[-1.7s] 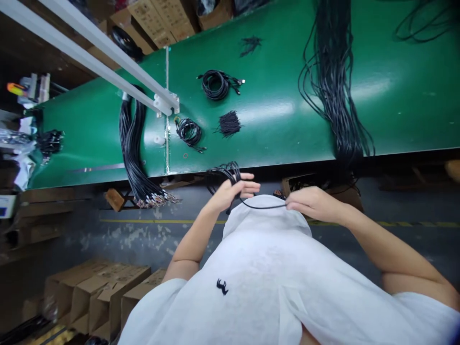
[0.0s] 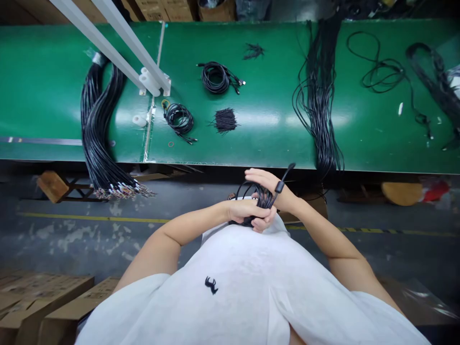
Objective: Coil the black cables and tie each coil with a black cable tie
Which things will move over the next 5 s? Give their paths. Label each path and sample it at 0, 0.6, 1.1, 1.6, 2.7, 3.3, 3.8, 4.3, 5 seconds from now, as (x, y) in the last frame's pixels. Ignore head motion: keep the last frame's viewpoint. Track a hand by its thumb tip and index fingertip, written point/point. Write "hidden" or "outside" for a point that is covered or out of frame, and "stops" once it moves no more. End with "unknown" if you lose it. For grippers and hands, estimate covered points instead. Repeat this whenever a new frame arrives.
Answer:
black cable with plugs: (257, 199) (228, 164) (225, 181) (221, 171) (222, 146) (230, 144) (230, 173) (231, 169) (224, 146)
left hand: (273, 211)/(264, 220) (211, 160)/(219, 171) (212, 171)/(219, 179) (212, 162)/(217, 177) (218, 149)/(226, 159) (226, 151)/(228, 159) (234, 159)/(232, 164) (233, 153)/(229, 158) (220, 133)/(221, 131)
right hand: (256, 193)/(249, 184) (237, 160)/(240, 172) (223, 172)/(228, 174) (210, 164)/(216, 166) (246, 152)/(246, 156) (233, 156)/(233, 162) (229, 164)/(232, 164) (226, 162)/(233, 159) (226, 137)/(226, 137)

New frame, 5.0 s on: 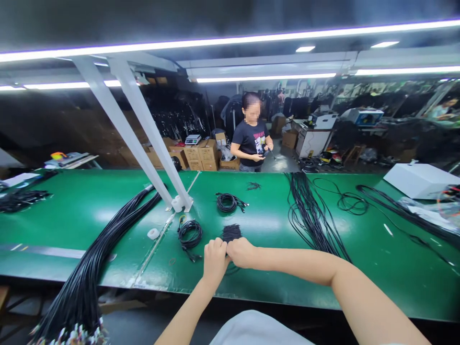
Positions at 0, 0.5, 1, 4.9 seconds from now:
black cable with plugs: (230, 267) (236, 272) (240, 274) (194, 235)
left hand: (228, 251)/(229, 249) (241, 257)/(241, 255) (238, 263)/(241, 260) outside
right hand: (233, 255)/(233, 255) (238, 258)/(238, 257) (242, 261)/(241, 260) unknown

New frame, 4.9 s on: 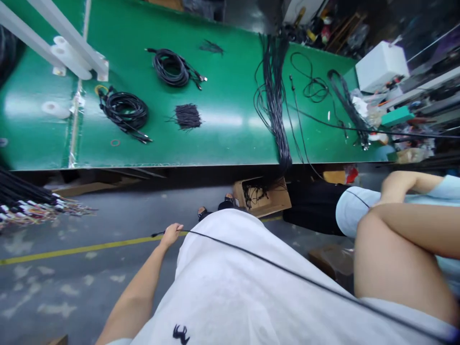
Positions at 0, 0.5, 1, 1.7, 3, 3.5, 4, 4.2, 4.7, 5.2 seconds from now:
black cable with plugs: (244, 251) (203, 205) (204, 199) (212, 202) (173, 203) (196, 204) (188, 199) (213, 198) (208, 202) (182, 194)
left hand: (182, 227)/(181, 232) (194, 209)/(197, 203) (185, 197)/(191, 196) (199, 194)/(208, 194) (142, 192)/(158, 183) (197, 196)/(202, 200) (176, 185)/(186, 186) (214, 196)/(215, 201) (192, 188)/(201, 198) (194, 188)/(200, 189)

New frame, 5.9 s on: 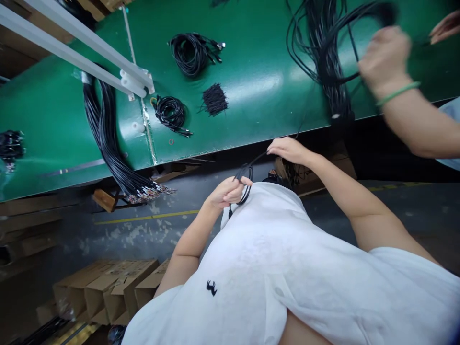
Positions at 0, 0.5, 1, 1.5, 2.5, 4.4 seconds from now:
black cable with plugs: (243, 184) (196, 176) (214, 169) (243, 178) (200, 172) (209, 159)
left hand: (238, 175)/(248, 182) (161, 171)/(171, 155) (213, 159)/(220, 168) (245, 180)/(255, 186) (201, 164)/(207, 155) (197, 162)/(197, 168)
right hand: (272, 150)/(270, 155) (305, 127)/(307, 134) (304, 154)/(310, 160) (260, 172)/(266, 178) (278, 174)/(276, 173) outside

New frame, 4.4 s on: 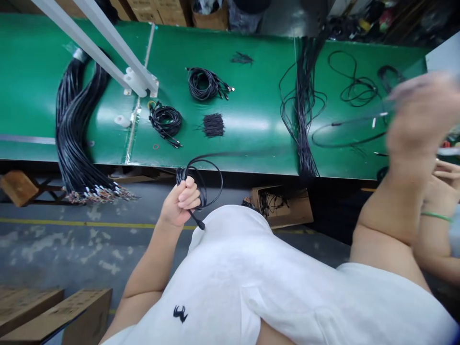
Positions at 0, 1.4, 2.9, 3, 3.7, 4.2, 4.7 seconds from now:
black cable with plugs: (199, 182) (183, 187) (200, 194) (198, 199) (187, 203) (192, 195) (196, 176)
left hand: (185, 180)/(183, 187) (193, 188)/(197, 185) (179, 187)/(184, 204) (181, 190)/(181, 209) (171, 207)/(178, 219) (175, 209)/(189, 214) (182, 173)/(191, 184)
right hand: (362, 114)/(342, 118) (260, 201)/(261, 200) (206, 195)/(212, 189) (204, 197)/(210, 184) (191, 190)/(199, 190) (194, 187)/(200, 188) (199, 167)/(198, 169)

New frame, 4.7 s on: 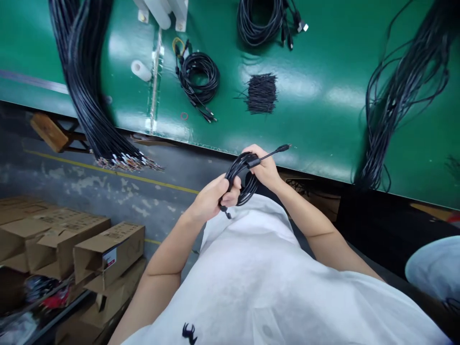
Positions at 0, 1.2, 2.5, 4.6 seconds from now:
black cable with plugs: (242, 176) (260, 145) (242, 169) (263, 134)
left hand: (233, 182)/(238, 189) (264, 152)/(266, 163) (257, 162)/(255, 160) (260, 129)/(260, 126)
right hand: (244, 161)/(240, 160) (269, 168)/(266, 170) (244, 169)/(249, 163) (260, 128)/(263, 131)

